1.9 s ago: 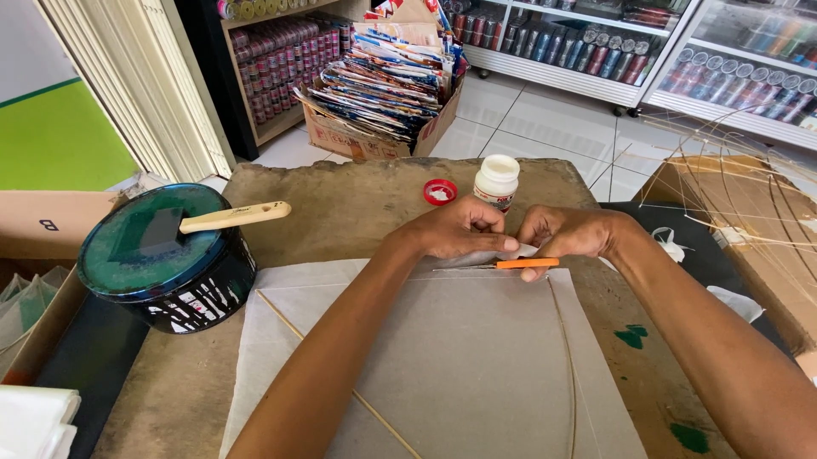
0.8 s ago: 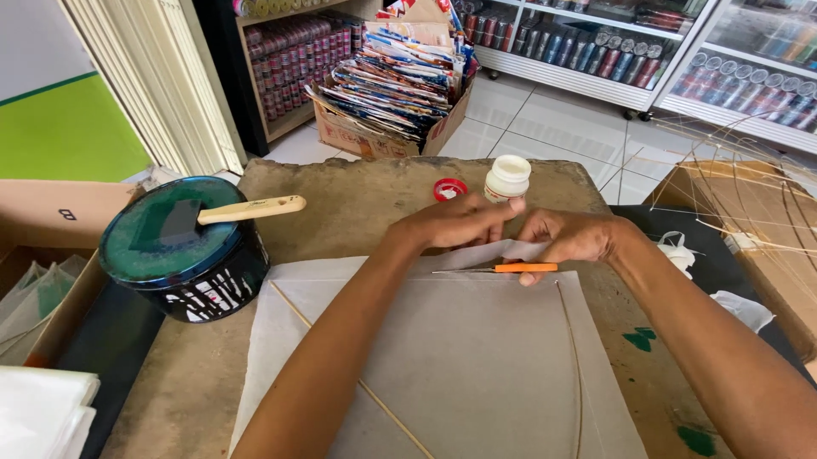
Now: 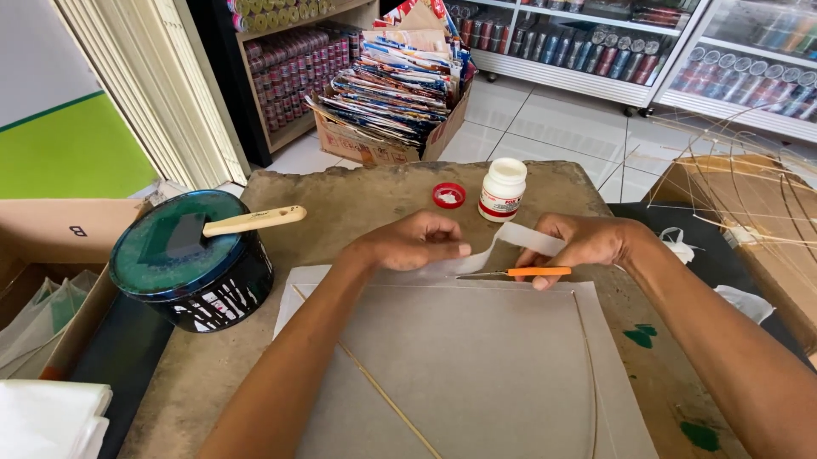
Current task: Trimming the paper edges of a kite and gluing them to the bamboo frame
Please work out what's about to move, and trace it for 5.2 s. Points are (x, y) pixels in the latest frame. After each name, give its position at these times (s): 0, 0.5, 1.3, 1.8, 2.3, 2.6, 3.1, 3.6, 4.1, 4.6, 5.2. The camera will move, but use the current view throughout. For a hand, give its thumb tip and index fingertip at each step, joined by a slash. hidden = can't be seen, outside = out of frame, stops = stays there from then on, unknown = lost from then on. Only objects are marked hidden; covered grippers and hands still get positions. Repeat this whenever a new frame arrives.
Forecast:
orange-handled scissors: (517, 272) (519, 272) (508, 270) (505, 272) (502, 270) (502, 271) (499, 270) (493, 271) (486, 273) (483, 274) (480, 275)
right hand: (537, 294)/(521, 286) (541, 290)/(521, 280) (527, 292)/(507, 280) (522, 291)/(504, 281) (521, 290)/(504, 280) (523, 291)/(504, 280) (518, 288)/(495, 277) (512, 288)/(489, 276) (508, 290)/(485, 277) (501, 290)/(480, 280) (498, 291)/(477, 282)

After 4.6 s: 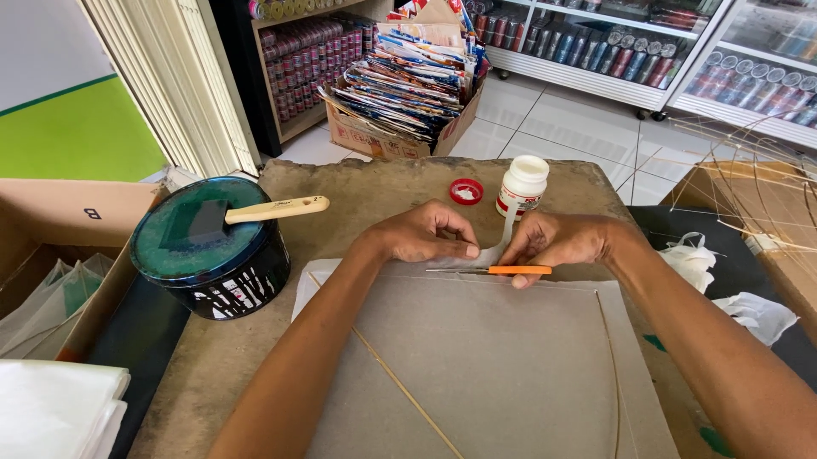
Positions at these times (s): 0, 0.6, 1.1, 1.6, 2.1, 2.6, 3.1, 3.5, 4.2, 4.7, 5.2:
orange-handled scissors: (499, 270) (495, 271) (483, 270) (484, 272) (473, 273) (477, 279) (503, 278) (503, 280) (497, 279) stops
white paper kite with bamboo frame: (472, 368) (471, 368) (471, 369) (472, 370) (472, 372) (476, 378) (495, 383) stops
left hand: (475, 256)/(477, 257) (474, 255)/(476, 256) (474, 255)/(475, 256) (474, 256)/(476, 256) (474, 254)/(477, 256) (459, 240)/(457, 254) (456, 263)/(453, 263) (458, 255)/(446, 260) (447, 255)/(448, 260) stops
right hand: (517, 287)/(495, 276) (514, 289)/(492, 278) (501, 289)/(483, 279) (504, 289)/(482, 277) (492, 292)/(475, 283) (495, 300)/(481, 289) (518, 302)/(510, 293) (515, 302)/(514, 295) stops

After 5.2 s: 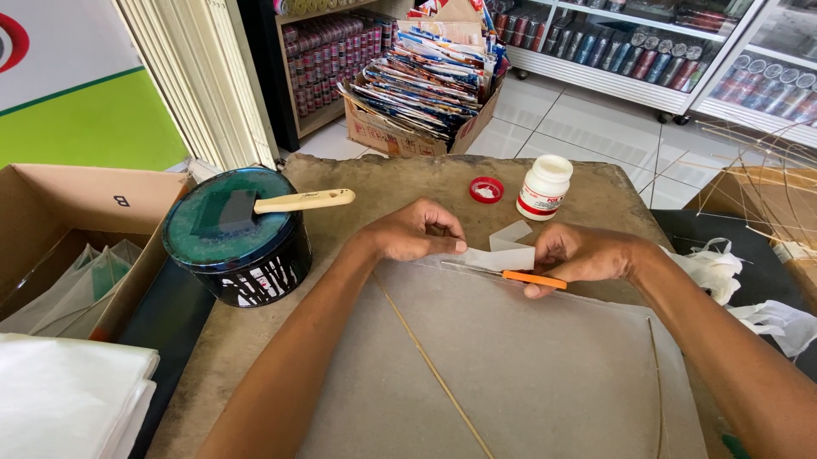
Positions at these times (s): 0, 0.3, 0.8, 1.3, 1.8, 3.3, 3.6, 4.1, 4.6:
orange-handled scissors: (513, 275) (509, 275) (509, 275) (509, 276) (505, 274) (495, 271) (499, 270) (514, 271) (511, 270)
white paper kite with bamboo frame: (508, 372) (508, 372) (509, 373) (510, 373) (512, 373) (512, 375) (513, 375) (521, 375) (524, 377)
left hand: (466, 250)/(464, 253) (466, 251)/(465, 254) (464, 247)/(467, 249) (465, 247)/(466, 247) (467, 251)/(468, 249) (473, 250)/(472, 247) (468, 243)/(463, 246) (452, 239)/(451, 244) (455, 239)/(454, 243)
right hand: (530, 296)/(527, 291) (524, 296)/(521, 293) (522, 295)/(519, 295) (524, 295)/(518, 293) (522, 293)/(518, 291) (508, 291)/(503, 288) (512, 291)/(507, 287) (530, 292)/(515, 284) (526, 291)/(513, 283)

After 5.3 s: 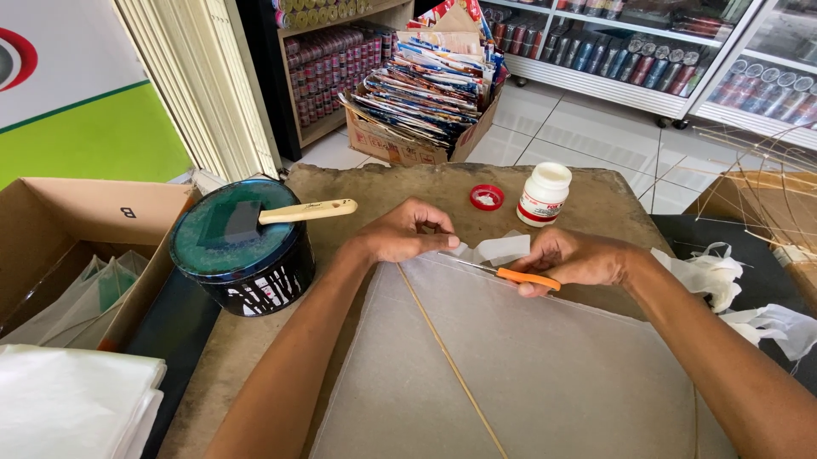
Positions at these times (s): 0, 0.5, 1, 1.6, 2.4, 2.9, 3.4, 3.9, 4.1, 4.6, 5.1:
right hand: (524, 293)/(510, 288) (523, 294)/(510, 289) (517, 294)/(508, 291) (514, 289)/(503, 288) (514, 292)/(505, 289) (517, 290)/(504, 284) (519, 290)/(505, 286) (517, 290)/(504, 286) (514, 289)/(503, 286) stops

